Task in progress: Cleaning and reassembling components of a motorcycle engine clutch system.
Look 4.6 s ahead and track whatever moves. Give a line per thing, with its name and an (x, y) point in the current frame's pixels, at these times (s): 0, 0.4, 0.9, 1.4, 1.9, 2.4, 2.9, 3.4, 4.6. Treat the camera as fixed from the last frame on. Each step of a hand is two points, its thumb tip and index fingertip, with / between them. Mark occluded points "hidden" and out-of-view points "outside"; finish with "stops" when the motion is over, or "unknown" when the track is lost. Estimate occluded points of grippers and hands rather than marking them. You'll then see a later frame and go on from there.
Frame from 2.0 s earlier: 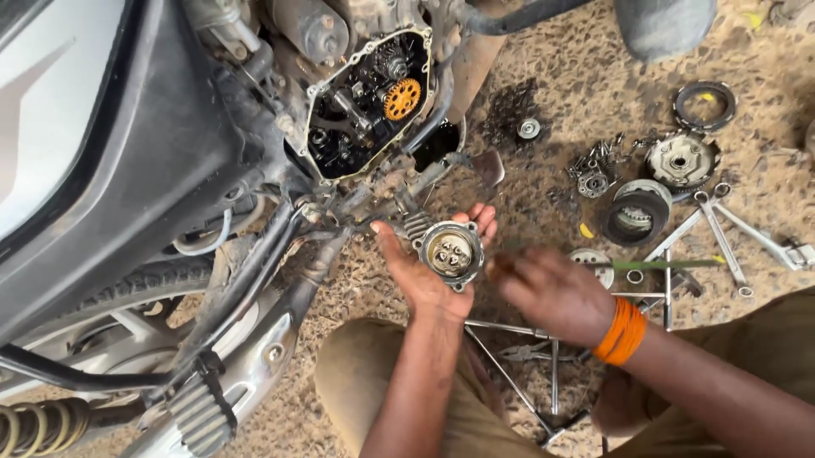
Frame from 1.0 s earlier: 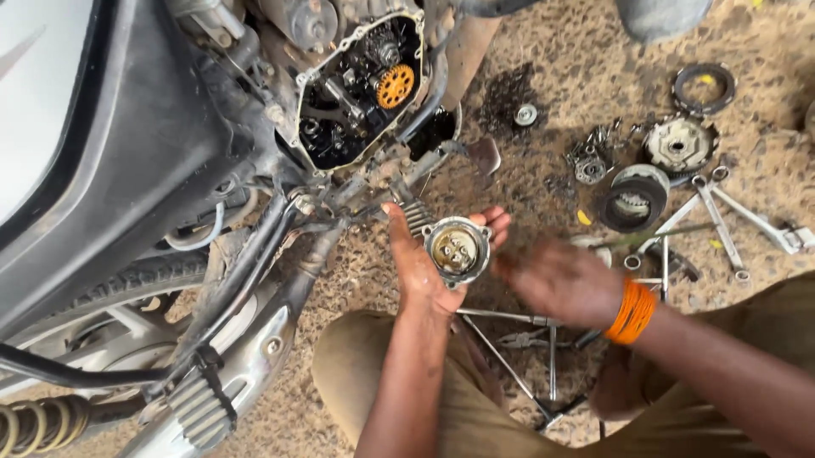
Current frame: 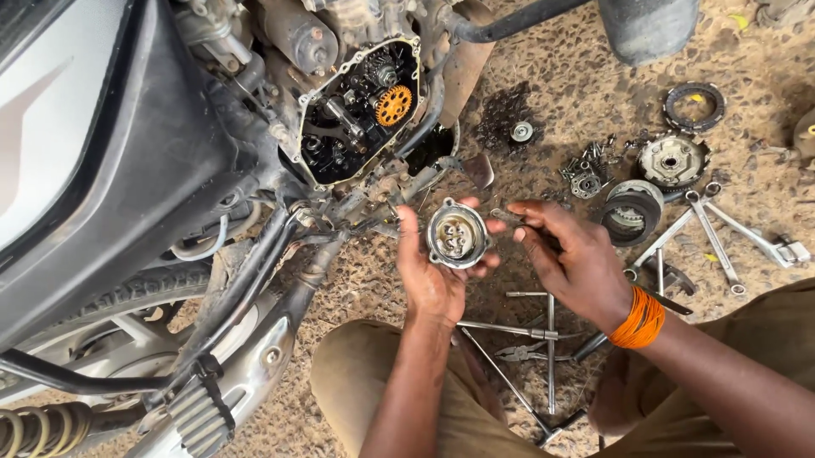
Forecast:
round metal oil filter rotor housing: (457, 235) (453, 232) (451, 235) (454, 246) (451, 248) (453, 246) (454, 245) (449, 246) (450, 253)
green and silver hacksaw blade: (599, 263) (596, 270) (604, 292) (597, 108) (627, 130) (635, 168) (635, 174) (630, 168) (632, 157)
left hand: (397, 213)/(473, 202) (404, 216)/(453, 187) (399, 216)/(462, 196) (420, 223)/(473, 212) (413, 230)/(467, 210) (412, 228)/(470, 211) (413, 229)/(466, 211) (410, 233)/(460, 212) (415, 247)/(446, 215)
right hand: (523, 236)/(514, 209) (518, 238)/(508, 207) (604, 154)/(598, 127) (542, 205)/(538, 206) (508, 239)/(504, 227) (504, 249)/(504, 236) (506, 245)/(509, 234) (501, 254)/(506, 240) (499, 255)/(508, 250)

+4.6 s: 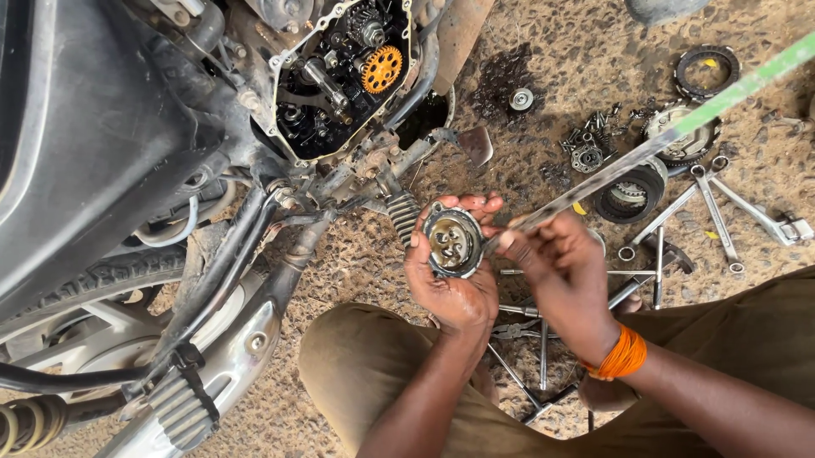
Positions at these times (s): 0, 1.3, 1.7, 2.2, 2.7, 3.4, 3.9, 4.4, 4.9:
round metal oil filter rotor housing: (452, 242) (449, 243) (448, 242) (449, 241) (452, 242) (454, 243) (455, 240) (465, 226) (458, 232)
left hand: (414, 235)/(449, 199) (410, 242)/(434, 202) (408, 241)/(434, 200) (407, 239)/(435, 202) (412, 239)/(442, 200) (416, 238)/(450, 198) (414, 234)/(456, 198) (406, 212)/(448, 168) (414, 216)/(459, 192)
right hand: (504, 245)/(514, 240) (502, 253)/(510, 240) (506, 249)/(513, 237) (505, 250)/(512, 240) (514, 249)/(524, 240) (510, 250)/(517, 241) (510, 247)/(520, 239) (537, 224)/(544, 217) (525, 241)/(530, 229)

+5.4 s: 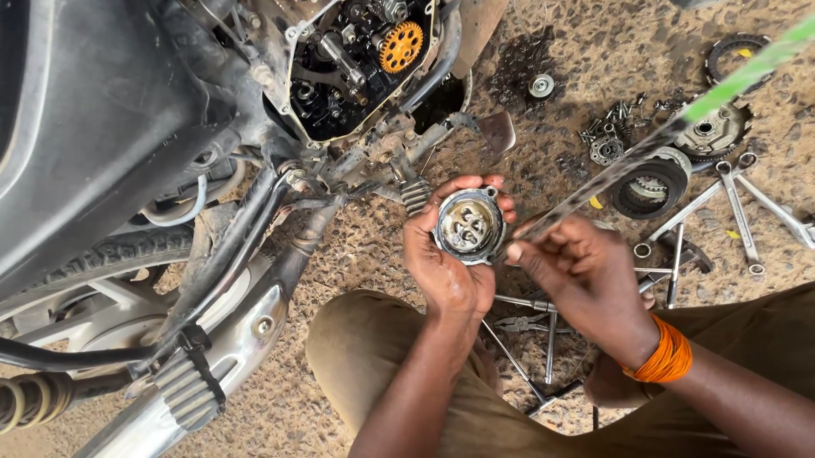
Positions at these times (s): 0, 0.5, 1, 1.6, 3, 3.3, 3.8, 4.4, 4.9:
left hand: (428, 207)/(471, 180) (432, 210)/(473, 185) (431, 209)/(474, 185) (428, 205)/(474, 186) (430, 208)/(471, 183) (423, 226)/(455, 186) (422, 240)/(453, 195) stops
right hand: (522, 251)/(527, 240) (521, 252)/(524, 241) (525, 246)/(526, 239) (523, 255)/(523, 241) (532, 239)/(545, 241) (524, 244)/(540, 243) (533, 229)/(549, 228) (528, 231)/(546, 234) (528, 235)/(546, 237)

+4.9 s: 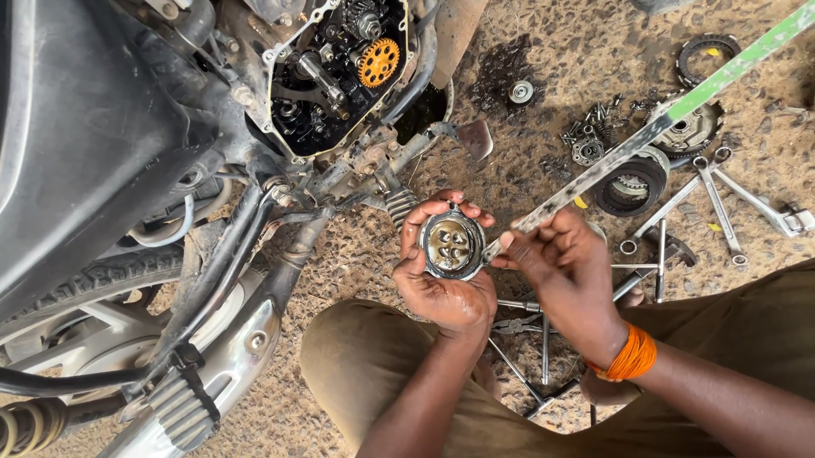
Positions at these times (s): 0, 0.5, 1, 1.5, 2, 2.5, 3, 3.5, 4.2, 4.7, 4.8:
green and silver hacksaw blade: (652, 130) (647, 132) (646, 137) (642, 132) (653, 152) (657, 169) (658, 162) (657, 171) (653, 209) stops
left hand: (410, 249)/(439, 208) (408, 250)/(435, 207) (408, 251)/(431, 206) (408, 253)/(430, 207) (404, 253)/(431, 205) (405, 256)/(427, 207) (402, 249)/(429, 203) (403, 228)/(450, 192) (387, 220)/(456, 187) stops
right hand: (514, 240)/(531, 241) (511, 239)/(522, 239) (503, 251)/(521, 250) (503, 249)/(522, 251) (517, 246)/(529, 240) (514, 247)/(527, 244) (521, 244)/(532, 236) (525, 245)/(534, 232) (501, 267)/(505, 250) (502, 270)/(508, 256) (508, 267)/(513, 253)

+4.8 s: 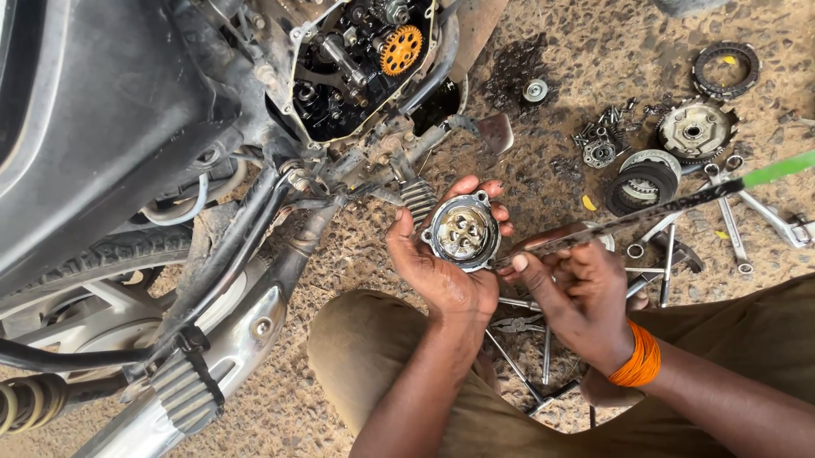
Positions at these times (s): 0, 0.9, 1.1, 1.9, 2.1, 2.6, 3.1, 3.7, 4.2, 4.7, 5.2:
round metal oil filter rotor housing: (463, 232) (469, 233) (480, 225) (470, 228) (469, 231) stops
green and silver hacksaw blade: (675, 205) (683, 184) (700, 167) (705, 149) (700, 159) (704, 170) (707, 168) (707, 177) (703, 191) (695, 188) (704, 198)
left hand: (399, 214)/(470, 181) (406, 213)/(479, 180) (426, 208)/(485, 168) (413, 204)/(477, 185) (411, 208)/(476, 188) (412, 208)/(477, 190) (412, 207)/(481, 192) (412, 207)/(479, 191) (408, 210)/(474, 193) (403, 212)/(474, 193) (409, 213)/(479, 194)
right hand: (522, 263)/(528, 250) (536, 238)/(548, 227) (554, 218)/(561, 206) (531, 239)/(531, 224) (533, 238)/(535, 230) (531, 242)/(540, 233) (531, 237)/(530, 229) (536, 238)/(537, 228) (528, 246)/(529, 238) (523, 256)/(525, 237) (533, 242)/(532, 230)

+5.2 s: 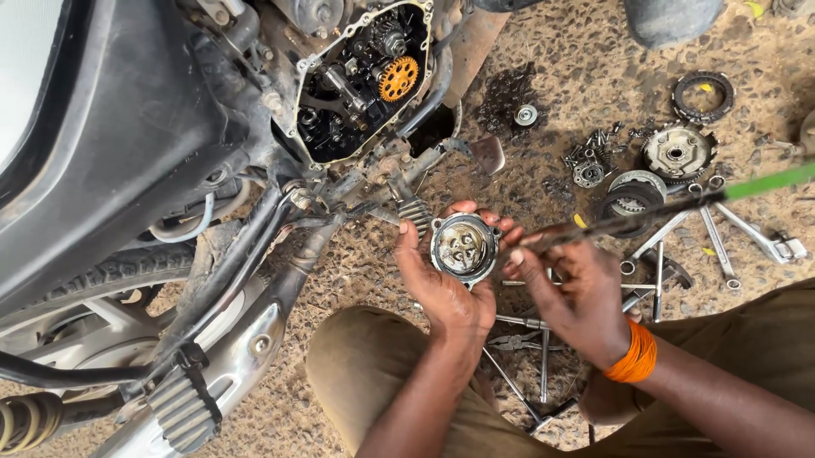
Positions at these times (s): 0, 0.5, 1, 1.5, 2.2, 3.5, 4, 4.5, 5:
round metal oil filter rotor housing: (463, 247) (460, 244) (460, 249) (459, 250) (463, 241) (458, 130) (458, 141) (456, 139) (464, 148)
green and silver hacksaw blade: (675, 206) (671, 208) (664, 221) (669, 208) (672, 199) (695, 93) (685, 120) (710, 116) (719, 117)
left hand: (403, 227)/(468, 208) (400, 227)/(465, 207) (399, 234)/(460, 208) (403, 243)/(453, 215) (411, 233)/(457, 203) (392, 112)/(455, 84) (383, 133)/(453, 87) (380, 127)/(451, 90) (410, 134)/(448, 104)
right hand: (521, 252)/(519, 240) (516, 256)/(514, 246) (513, 263)/(514, 254) (516, 264)/(517, 254) (514, 260)/(516, 248) (515, 165)/(528, 146) (520, 176)/(534, 163) (515, 183)/(523, 166) (524, 180)/(531, 164)

